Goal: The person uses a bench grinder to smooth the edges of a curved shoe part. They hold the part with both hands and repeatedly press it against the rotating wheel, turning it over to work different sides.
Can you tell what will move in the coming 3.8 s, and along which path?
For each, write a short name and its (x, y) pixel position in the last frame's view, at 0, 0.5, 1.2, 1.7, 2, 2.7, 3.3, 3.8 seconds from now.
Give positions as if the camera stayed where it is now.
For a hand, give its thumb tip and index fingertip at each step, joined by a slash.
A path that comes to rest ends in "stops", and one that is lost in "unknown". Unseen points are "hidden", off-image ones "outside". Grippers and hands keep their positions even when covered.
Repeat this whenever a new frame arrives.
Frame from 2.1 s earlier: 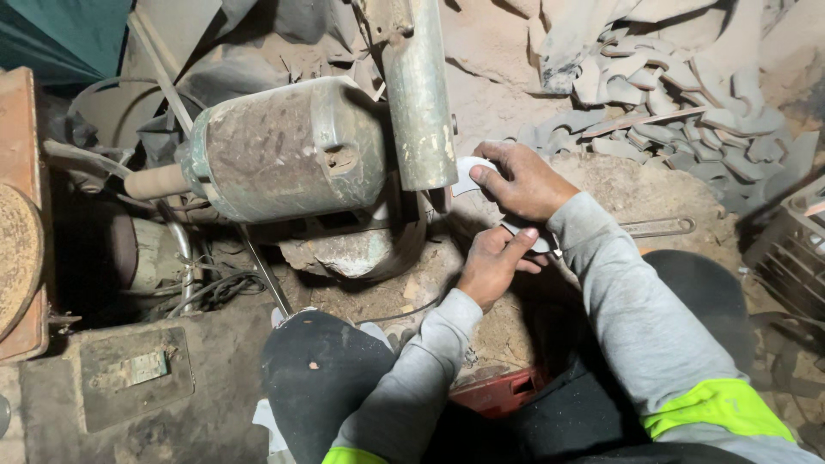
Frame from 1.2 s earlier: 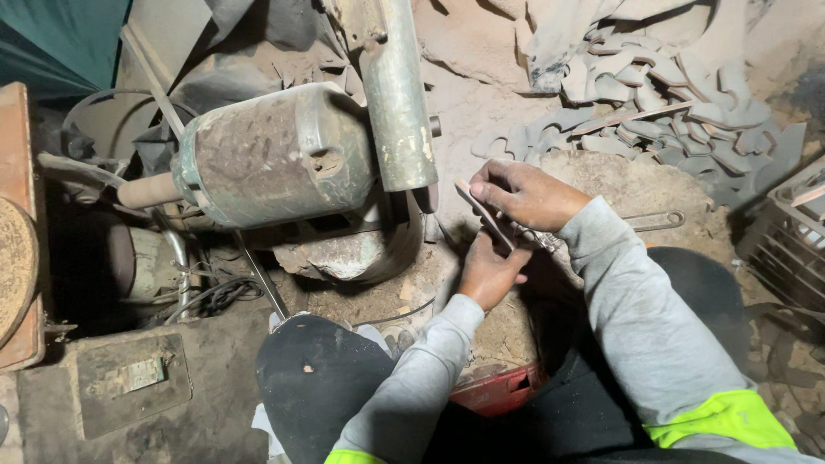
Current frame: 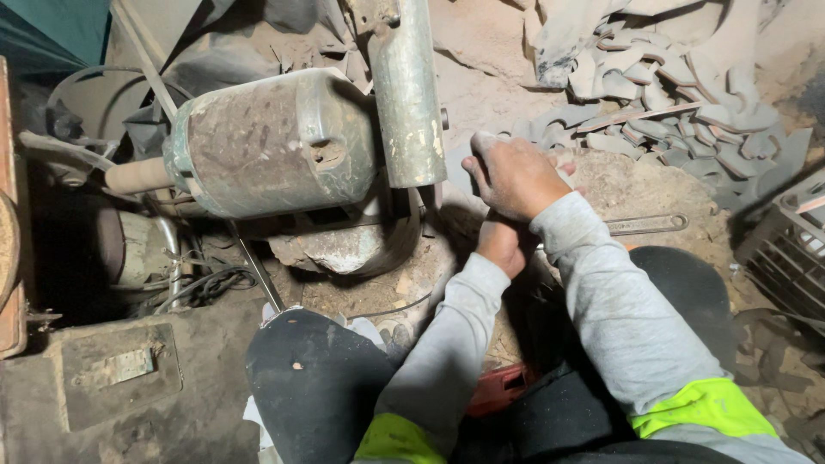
curved grey shoe part with orange-striped edge: (483, 187) (461, 183) (458, 161) (499, 222) (485, 192) (458, 173) (471, 197) (492, 207)
left hand: (520, 193)/(535, 177) (487, 225)/(483, 234) (475, 211)/(473, 211) (558, 245)/(556, 246) (499, 238)/(493, 241) (486, 204)/(496, 208) (539, 232)/(542, 250) (474, 257)/(472, 244)
right hand: (467, 163)/(484, 159) (460, 165)/(475, 157) (458, 143)/(473, 136) (489, 203)/(495, 202) (500, 167)/(494, 175) (454, 133)/(473, 115) (462, 181)/(472, 155) (514, 198)/(502, 178)

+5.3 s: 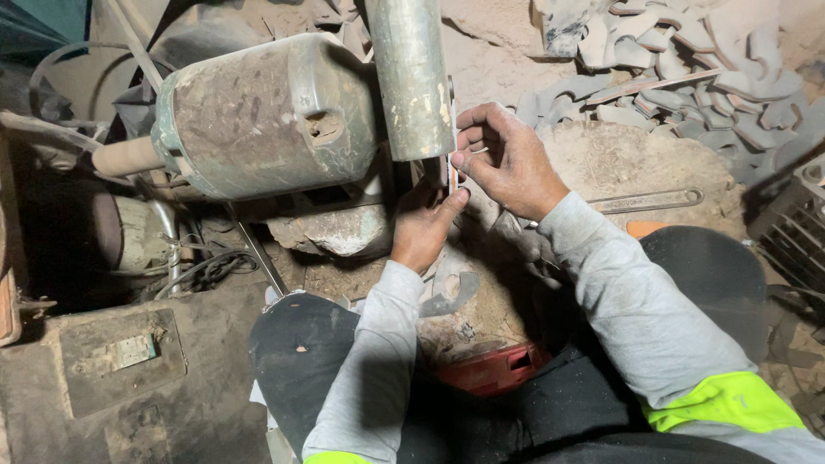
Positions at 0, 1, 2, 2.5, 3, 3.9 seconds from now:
curved grey shoe part with orange-striped edge: (452, 161) (470, 209) (455, 184) (466, 199) (467, 200) (476, 197)
left hand: (463, 194)/(457, 172) (460, 249)/(438, 208) (467, 233)/(450, 190) (464, 244)/(448, 203) (461, 242)/(442, 200) (456, 243)/(436, 202)
right hand: (458, 160)/(461, 126) (481, 229)/(469, 181) (462, 206)/(461, 169) (476, 222)/(470, 177) (480, 221)/(471, 176) (496, 208)/(474, 166)

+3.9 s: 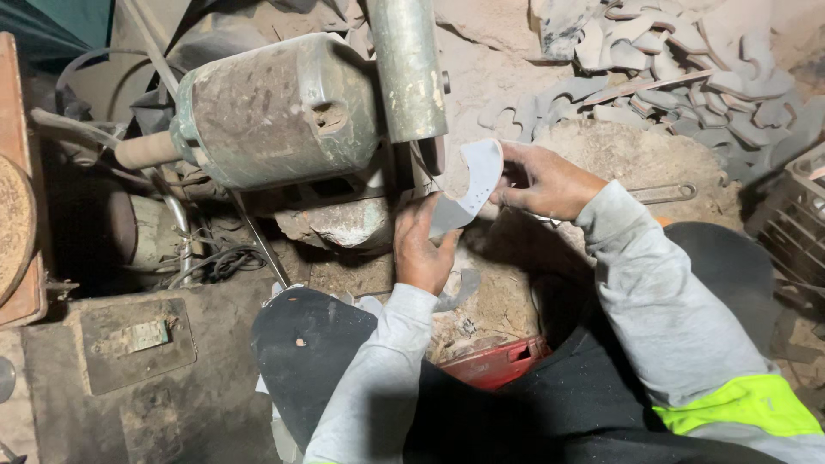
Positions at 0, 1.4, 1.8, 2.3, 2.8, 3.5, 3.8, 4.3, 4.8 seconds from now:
curved grey shoe part with orange-striped edge: (474, 189) (452, 169) (455, 182) (484, 194) (463, 153) (466, 158) (453, 166) (464, 171) (452, 175)
left hand: (455, 234)/(436, 194) (463, 194)/(458, 169) (477, 234)/(457, 200) (478, 242)/(476, 204) (473, 206)/(466, 175) (470, 210)/(467, 186) (461, 203)/(453, 163) (473, 218)/(455, 182) (462, 211)/(461, 182)
right hand: (493, 199)/(472, 159) (452, 154)/(457, 124) (463, 202)/(465, 175) (501, 185)/(498, 162) (465, 170)/(469, 144) (465, 169)/(467, 142) (454, 162)/(459, 136) (465, 181)/(466, 154) (456, 174)/(457, 152)

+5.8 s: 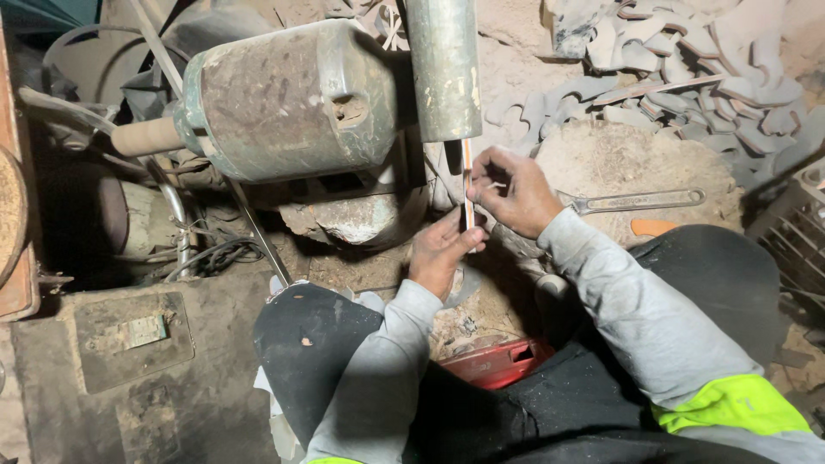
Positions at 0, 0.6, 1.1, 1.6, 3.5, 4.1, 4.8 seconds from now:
curved grey shoe part with orange-striped edge: (468, 180) (467, 178) (477, 169) (462, 209) hidden hidden hidden
curved grey shoe part: (465, 286) (465, 286) (465, 286) (465, 286) (460, 260) (477, 192) (482, 171)
left hand: (478, 235)/(476, 208) (476, 224)/(476, 198) (485, 228)/(473, 190) (476, 247)/(443, 223) unknown
right hand: (471, 192)/(477, 178) (472, 182)/(481, 172) (481, 178)/(482, 163) (479, 214)/(473, 194) (439, 292)/(432, 288) (467, 181)/(480, 170) (481, 148)/(486, 147)

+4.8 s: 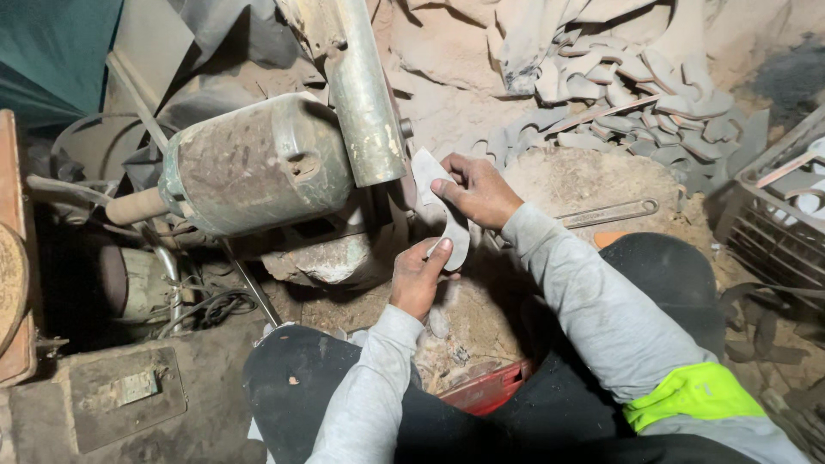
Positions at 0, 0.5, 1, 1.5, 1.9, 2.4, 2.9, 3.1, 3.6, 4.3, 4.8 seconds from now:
curved grey shoe part: (442, 206) (438, 200) (452, 213) (440, 199) (476, 217) (468, 210) (466, 204) (451, 201) (454, 199) (443, 204) (444, 204)
left hand: (448, 242)/(459, 245) (437, 230)/(452, 232) (452, 247)/(450, 244) (435, 229)/(447, 229) (501, 251)/(510, 253) (519, 236)/(523, 251) (501, 234)/(513, 238) (473, 236)/(486, 239) (454, 247)/(427, 215) (469, 223)/(486, 218) (472, 223)/(487, 218)
right hand: (436, 186)/(442, 184) (429, 175)/(440, 171) (446, 188)/(453, 187) (429, 170)/(445, 174) (448, 194)/(450, 194) (440, 188)/(443, 184) (442, 177)/(447, 169) (438, 169)/(445, 165) (457, 183)/(466, 173) (432, 176)/(436, 176) (431, 175)/(446, 175)

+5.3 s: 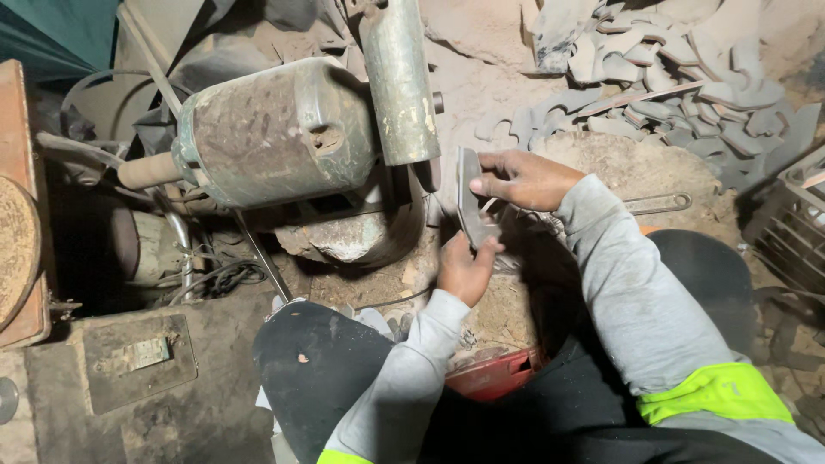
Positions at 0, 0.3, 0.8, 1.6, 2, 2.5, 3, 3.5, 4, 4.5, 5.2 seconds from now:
curved grey shoe part: (470, 200) (462, 178) (464, 176) (475, 193) (485, 213) (485, 175) (483, 164) (498, 190) (482, 179) (513, 137) (461, 171)
left hand: (491, 239)/(491, 231) (496, 206)/(511, 201) (495, 201)/(511, 198) (476, 235)/(472, 221) (479, 222)/(477, 223) (529, 224)/(535, 231) (525, 214)/(530, 230) (530, 239)/(522, 231) (547, 201)/(554, 187) (576, 111)/(582, 82) (502, 211)/(500, 211)
right hand: (473, 186)/(464, 178) (456, 151)/(460, 150) (452, 144)/(468, 145) (488, 183)/(482, 156) (485, 221)/(478, 204) (473, 161)/(475, 158) (468, 146)/(472, 137) (484, 170)/(492, 151) (471, 165)/(486, 164) (466, 154)/(478, 143) (463, 156)/(476, 143)

